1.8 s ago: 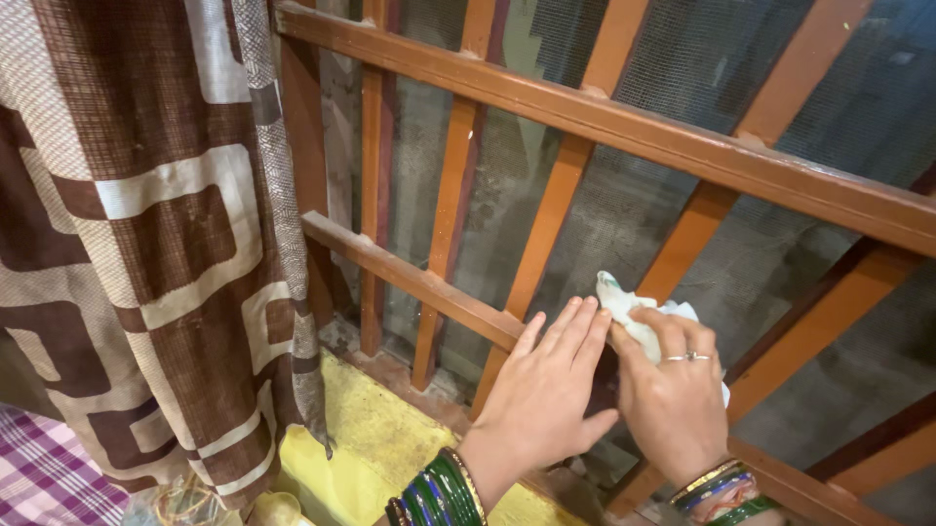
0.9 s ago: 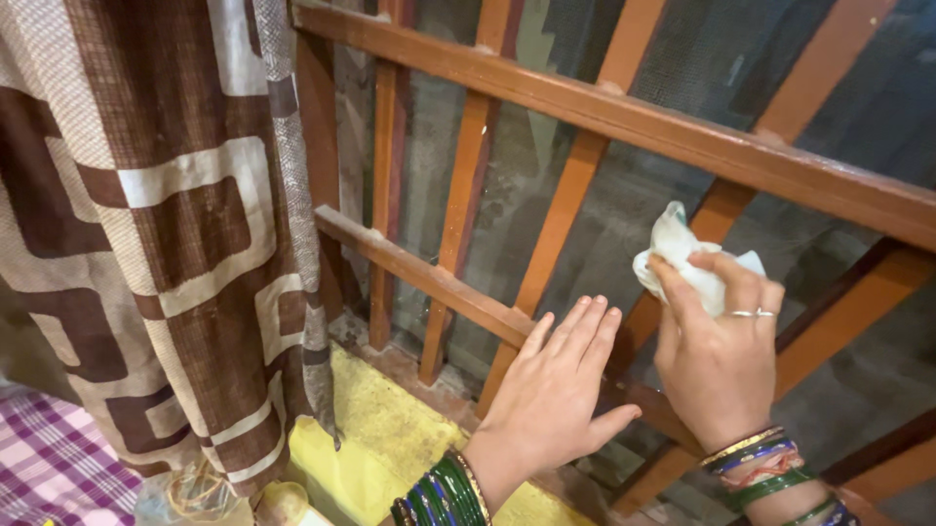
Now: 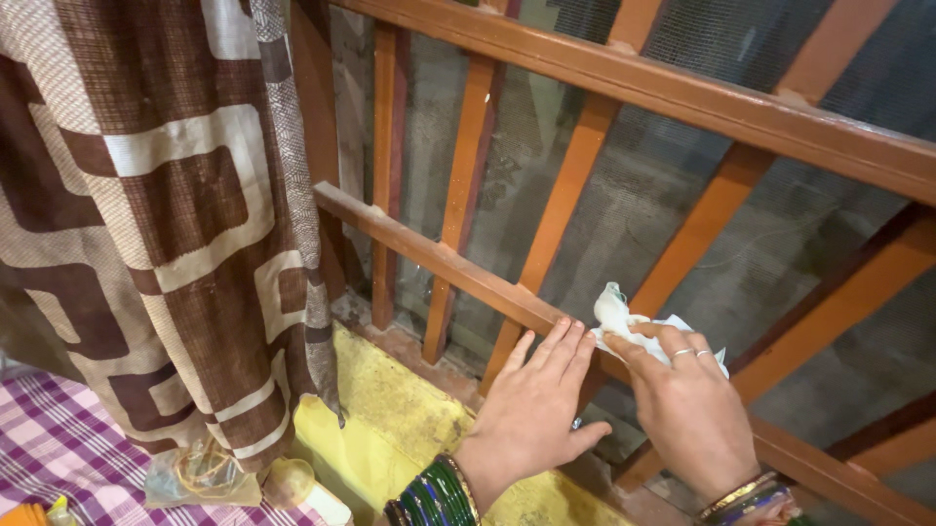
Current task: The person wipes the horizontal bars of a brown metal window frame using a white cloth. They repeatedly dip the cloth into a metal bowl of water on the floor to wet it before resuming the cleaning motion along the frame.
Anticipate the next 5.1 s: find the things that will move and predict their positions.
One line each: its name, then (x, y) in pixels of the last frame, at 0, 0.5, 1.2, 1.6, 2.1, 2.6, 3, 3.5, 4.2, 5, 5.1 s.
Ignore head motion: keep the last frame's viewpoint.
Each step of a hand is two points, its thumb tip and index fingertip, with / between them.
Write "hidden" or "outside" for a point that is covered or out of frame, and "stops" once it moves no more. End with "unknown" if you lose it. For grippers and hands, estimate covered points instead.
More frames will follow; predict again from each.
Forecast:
white cloth: (641, 330) (649, 341) (744, 401) (827, 442) (846, 447) outside outside outside outside outside outside
left hand: (603, 432)/(583, 334) (600, 433)/(585, 333) (688, 499)/(678, 386) outside/(740, 413) outside/(767, 419) outside/(855, 464) outside/(874, 473) outside/(868, 467) outside/(890, 483) outside outside
right hand: (634, 370)/(613, 337) (633, 391)/(618, 349) (732, 465)/(717, 407) (811, 508)/(802, 446) (815, 515)/(808, 443) outside outside outside outside outside outside

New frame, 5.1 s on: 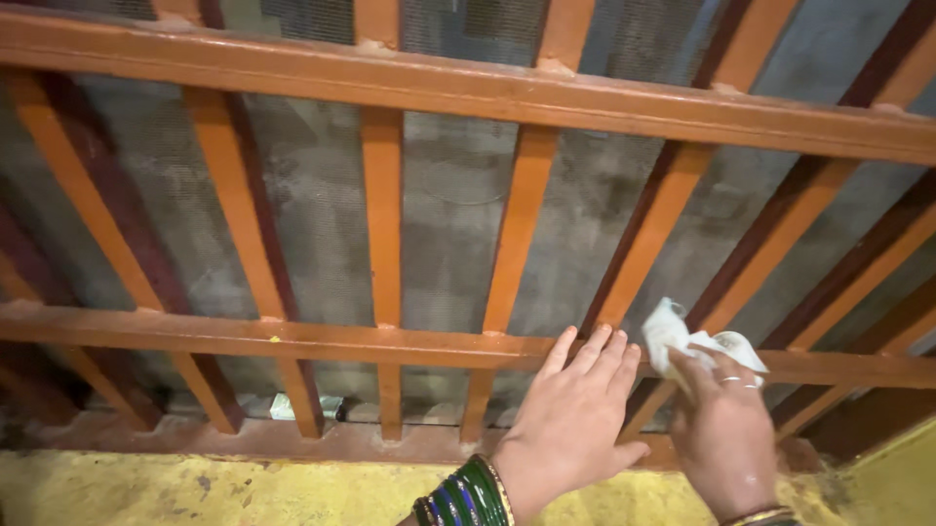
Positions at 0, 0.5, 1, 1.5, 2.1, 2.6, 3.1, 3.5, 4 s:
white cloth: (690, 342) (735, 354) (724, 350) (753, 344) (729, 352) (815, 350) (765, 345) (804, 348) (757, 347)
left hand: (640, 455)/(628, 346) (662, 466)/(658, 361) (675, 458)/(671, 353) (684, 456)/(677, 353) (678, 463)/(677, 363) (708, 469)/(713, 365) (703, 472)/(710, 368) (709, 472)/(717, 369) (702, 463)/(717, 365)
right hand: (684, 398)/(676, 350) (734, 395)/(725, 355) (709, 403)/(704, 353) (758, 389)/(747, 349) (727, 401)/(722, 359) (807, 388)/(805, 356) (761, 385)/(758, 352) (802, 385)/(800, 352) (746, 392)/(746, 351)

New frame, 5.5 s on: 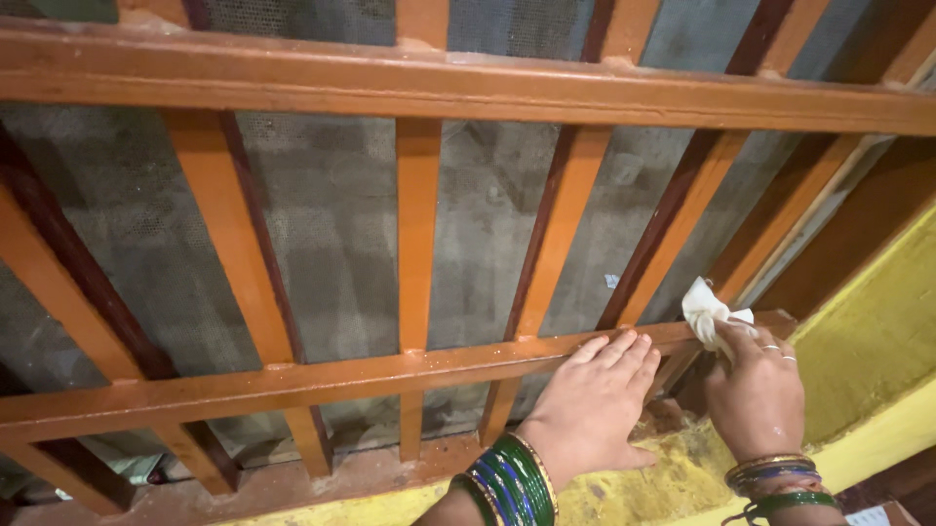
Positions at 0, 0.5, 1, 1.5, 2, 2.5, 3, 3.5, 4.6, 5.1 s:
white cloth: (711, 314) (715, 327) (750, 496) outside outside outside outside outside outside outside
left hand: (649, 461)/(650, 348) (654, 468)/(654, 345) (702, 503)/(680, 347) (721, 512)/(708, 369) outside/(785, 492) outside outside outside outside outside
right hand: (725, 361)/(719, 324) (718, 376)/(717, 339) (742, 501)/(791, 477) outside/(823, 520) outside outside outside outside outside outside

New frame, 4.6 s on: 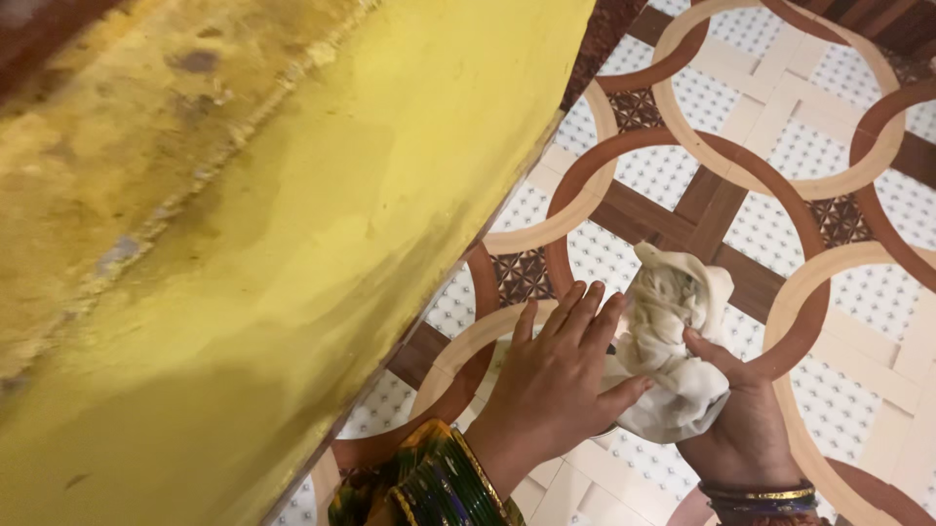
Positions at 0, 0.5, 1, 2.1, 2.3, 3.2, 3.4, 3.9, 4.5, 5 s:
white cloth: (670, 343) (640, 339) (644, 350) (613, 311) (619, 314) (639, 339) (643, 344) (638, 325) stops
left hand: (647, 381)/(609, 293) (617, 357)/(590, 282) (608, 365)/(582, 303) (624, 350)/(607, 299) (621, 355)/(604, 305) (616, 355)/(595, 308) (627, 349)/(603, 305) (647, 345)/(622, 307) (652, 336)/(621, 304) (657, 338)/(623, 308)
right hand: (695, 334)/(661, 313) (661, 331)/(635, 313) (659, 338)/(638, 325) (618, 320)/(618, 308) (617, 336)/(617, 329) (652, 329)/(647, 332) (650, 335)/(644, 338) (639, 326)/(632, 329) (639, 314)/(633, 318) (639, 307)/(633, 311)

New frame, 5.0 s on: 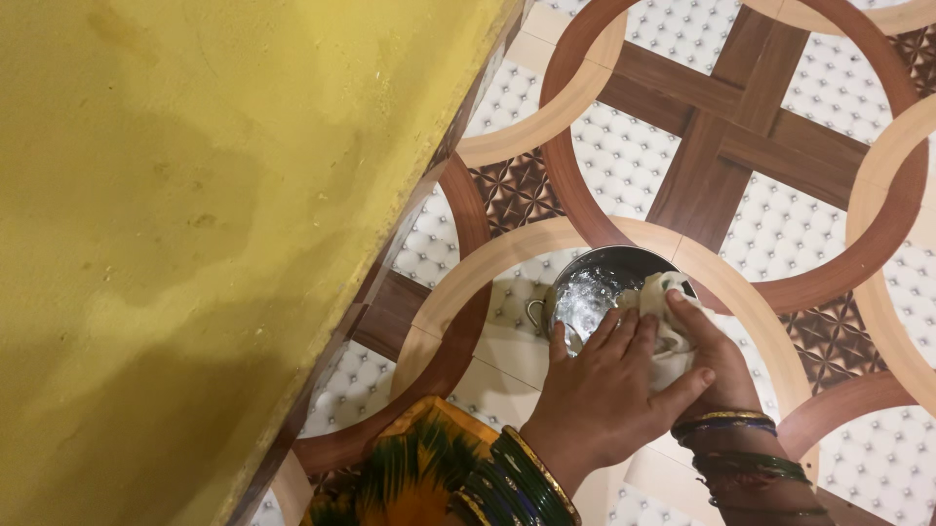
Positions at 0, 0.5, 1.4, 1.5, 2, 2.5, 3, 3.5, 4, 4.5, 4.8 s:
white cloth: (664, 319) (669, 311) (671, 323) (666, 325) (658, 326) (663, 315) (650, 315) (661, 309) (688, 312) (664, 320) (674, 318)
left hand: (704, 377)/(642, 314) (701, 378)/(643, 307) (688, 380)/(639, 313) (678, 385)/(631, 325) (677, 381)/(636, 327) (683, 374)/(628, 323) (677, 372)/(632, 319) (703, 372)/(632, 304) (669, 375)/(640, 319) (638, 380)/(593, 304) (644, 376)/(591, 293)
right hand: (665, 305)/(656, 306) (654, 296)/(647, 294) (647, 302)/(646, 305) (641, 307)/(640, 298) (643, 308)/(636, 293) (655, 294)/(652, 276) (642, 293)/(635, 273) (670, 290)/(657, 274) (678, 331)/(696, 279) (664, 328)/(683, 265) (679, 324)/(697, 259)

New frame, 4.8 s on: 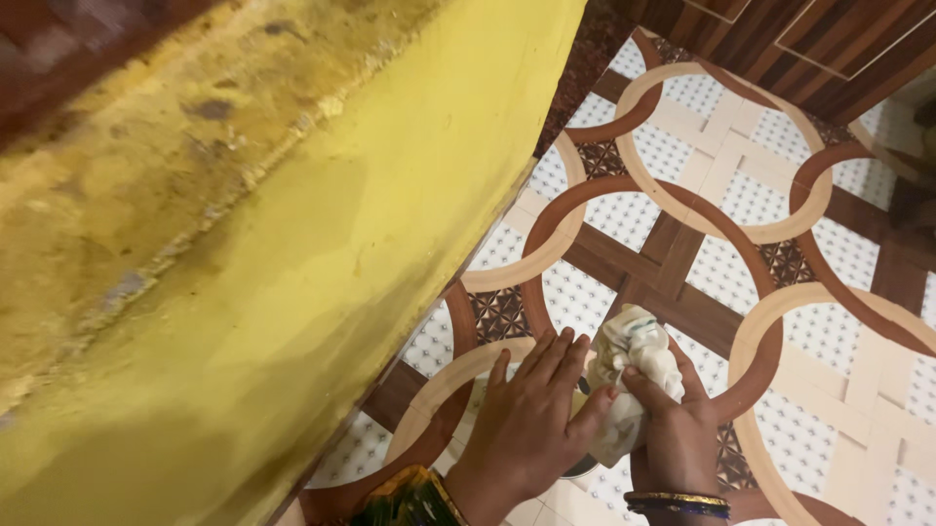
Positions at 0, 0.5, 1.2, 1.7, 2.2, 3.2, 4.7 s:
white cloth: (630, 373) (655, 379) (636, 419) (528, 459) outside outside (3, 191)
left hand: (607, 394)/(577, 341) (620, 444)/(581, 358) outside/(528, 389) outside/(321, 490) outside outside outside
right hand: (633, 374)/(651, 335) (661, 380)/(675, 334) (650, 429)/(670, 337) (527, 478)/(541, 342) outside/(343, 397) outside (8, 203)/outside

